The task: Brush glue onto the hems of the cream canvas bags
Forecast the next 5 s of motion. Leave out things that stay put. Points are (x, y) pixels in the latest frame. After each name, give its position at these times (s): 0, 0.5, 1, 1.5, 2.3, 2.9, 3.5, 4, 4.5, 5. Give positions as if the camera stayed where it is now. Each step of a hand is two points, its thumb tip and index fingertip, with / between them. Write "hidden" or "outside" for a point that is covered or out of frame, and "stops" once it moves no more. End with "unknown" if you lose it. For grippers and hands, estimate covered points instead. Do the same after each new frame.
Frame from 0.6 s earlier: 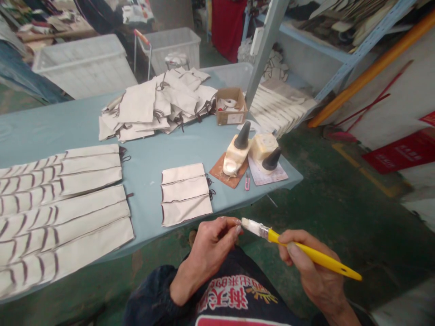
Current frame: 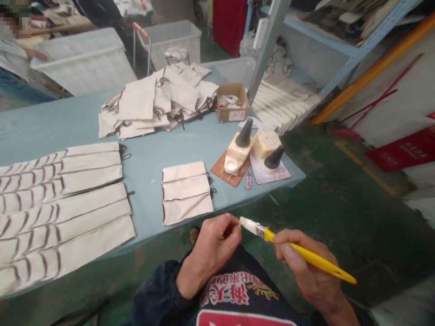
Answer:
yellow-handled glue brush: (291, 246) (317, 239) (293, 222) (288, 219) (280, 220) (286, 228) (298, 223) (294, 230) (291, 234) (287, 242)
left hand: (238, 226)/(241, 235) (220, 206)/(216, 213) (246, 215)/(240, 234) (245, 216)/(246, 224) (242, 216)/(244, 217) (240, 222)/(243, 226) (234, 212)/(233, 235) (253, 225)/(248, 230) (250, 226)/(245, 234) (239, 229)/(232, 234)
right hand: (281, 242)/(273, 247) (317, 234)/(308, 240) (300, 212)/(294, 220) (294, 207)/(289, 215) (287, 210)/(278, 216) (302, 219)/(276, 222) (324, 214)/(294, 217) (303, 223)/(285, 226) (296, 225)/(282, 231) (294, 232)/(281, 238)

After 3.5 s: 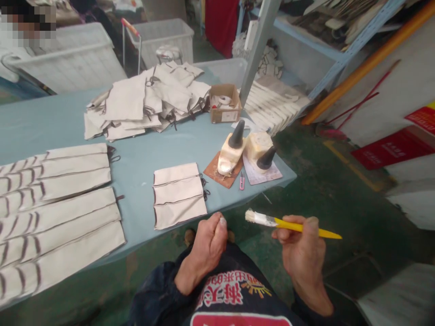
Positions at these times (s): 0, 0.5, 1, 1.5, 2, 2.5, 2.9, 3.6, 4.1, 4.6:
yellow-handled glue brush: (290, 225) (285, 234) (282, 237) (279, 245) (281, 232) (281, 236) (279, 239) (293, 233) (282, 236) (280, 238)
left hand: (226, 217)/(226, 240) (245, 230)/(240, 235) (242, 231)/(237, 239) (232, 233)/(225, 238) (232, 223)/(229, 247) (242, 227)/(236, 239) (240, 228)/(233, 238) (213, 220)/(212, 240) (231, 236)/(233, 239) (235, 240)/(239, 240)
right hand: (313, 217)/(286, 220) (293, 226)/(277, 229) (287, 229)/(274, 234) (285, 236)/(273, 242) (288, 224)/(274, 228) (285, 233)/(272, 232) (280, 239)/(268, 238) (303, 219)/(290, 226) (289, 223)/(275, 229) (281, 224)/(271, 232)

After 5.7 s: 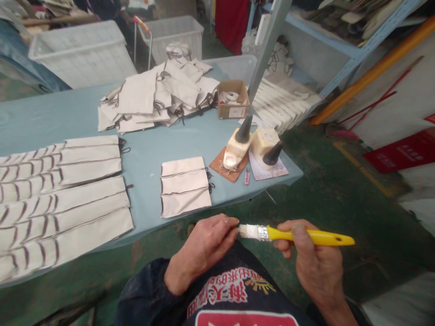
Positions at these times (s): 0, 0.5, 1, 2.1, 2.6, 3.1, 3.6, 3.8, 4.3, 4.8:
yellow-handled glue brush: (292, 235) (291, 235) hidden (280, 222) (290, 230) (290, 238) (285, 237) (286, 239) (331, 222) (270, 221)
left hand: (237, 231)/(242, 228) (237, 232)/(242, 235) (208, 212)/(206, 221) (245, 228)/(247, 234) (247, 228)/(245, 230) (251, 224)/(241, 228) (247, 221)/(236, 226) (243, 223)/(233, 229) (204, 208)/(193, 219) (254, 220)/(248, 230)

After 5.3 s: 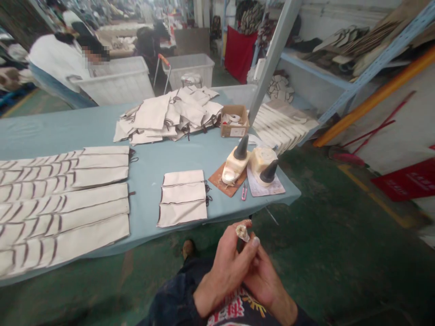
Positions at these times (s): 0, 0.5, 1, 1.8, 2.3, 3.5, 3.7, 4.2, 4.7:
yellow-handled glue brush: (241, 243) (232, 244) (231, 249) (230, 246) (228, 255) (225, 263) (220, 271) (226, 272) (226, 272)
left hand: (254, 241)/(252, 224) (239, 237)/(242, 238) (239, 247)/(242, 247) (233, 249)/(239, 242) (228, 256)/(231, 257) (232, 262)/(227, 272) (230, 267)/(224, 279) (236, 274)/(233, 284) (233, 273)/(231, 282)
right hand: (248, 237)/(242, 241) (263, 239)/(257, 251) (250, 246)/(249, 256) (252, 250)/(254, 259) (261, 247)/(259, 253) (253, 250)/(250, 259) (272, 225)/(270, 231) (250, 257)/(245, 258) (251, 254)/(251, 263)

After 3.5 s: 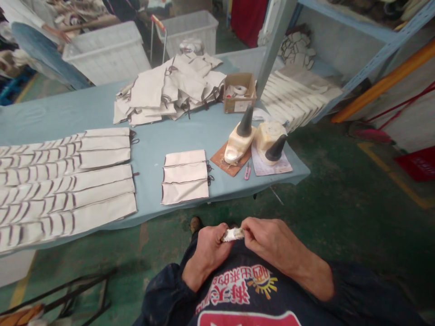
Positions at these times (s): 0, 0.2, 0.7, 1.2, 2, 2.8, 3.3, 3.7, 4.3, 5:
left hand: (229, 236)/(224, 245) (228, 241)/(221, 250) (233, 247)/(229, 255) (230, 246)/(228, 253) (231, 231)/(228, 236) (234, 229)/(229, 233) (232, 231)/(229, 236) (236, 235)/(230, 242) (237, 231)/(233, 238) (237, 231)/(231, 240)
right hand: (250, 226)/(246, 234) (271, 203)/(269, 208) (246, 232)/(240, 233) (247, 230)/(247, 238) (271, 213)/(276, 227) (246, 213)/(242, 216) (243, 213)/(239, 215) (253, 207)/(250, 213) (243, 218)/(242, 225) (254, 211)/(254, 215)

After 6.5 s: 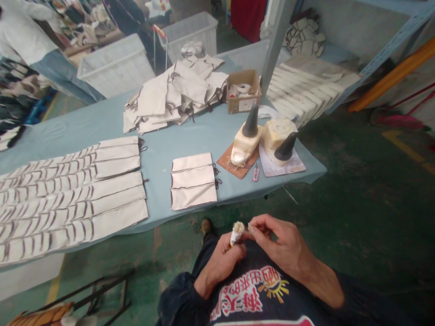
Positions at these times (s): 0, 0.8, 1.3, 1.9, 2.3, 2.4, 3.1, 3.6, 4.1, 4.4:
yellow-handled glue brush: (234, 241) (230, 248) (224, 237) (228, 235) (230, 228) (233, 231) (242, 232) (237, 223) (233, 217) (233, 211)
left hand: (245, 251)/(247, 252) (243, 243)/(247, 233) (227, 218)/(240, 217) (241, 228)/(249, 219) (246, 236)/(250, 239) (245, 239)/(249, 242) (255, 229)/(265, 215) (242, 216)/(260, 209) (243, 199)/(248, 201) (251, 206)/(243, 200)
right hand: (252, 227)/(250, 232) (249, 228)/(247, 234) (256, 213)/(255, 226) (250, 218)/(244, 210) (243, 215)/(241, 218) (241, 214)/(243, 221) (266, 204)/(247, 211) (257, 204)/(252, 208) (265, 199)/(264, 218) (247, 210)/(247, 224)

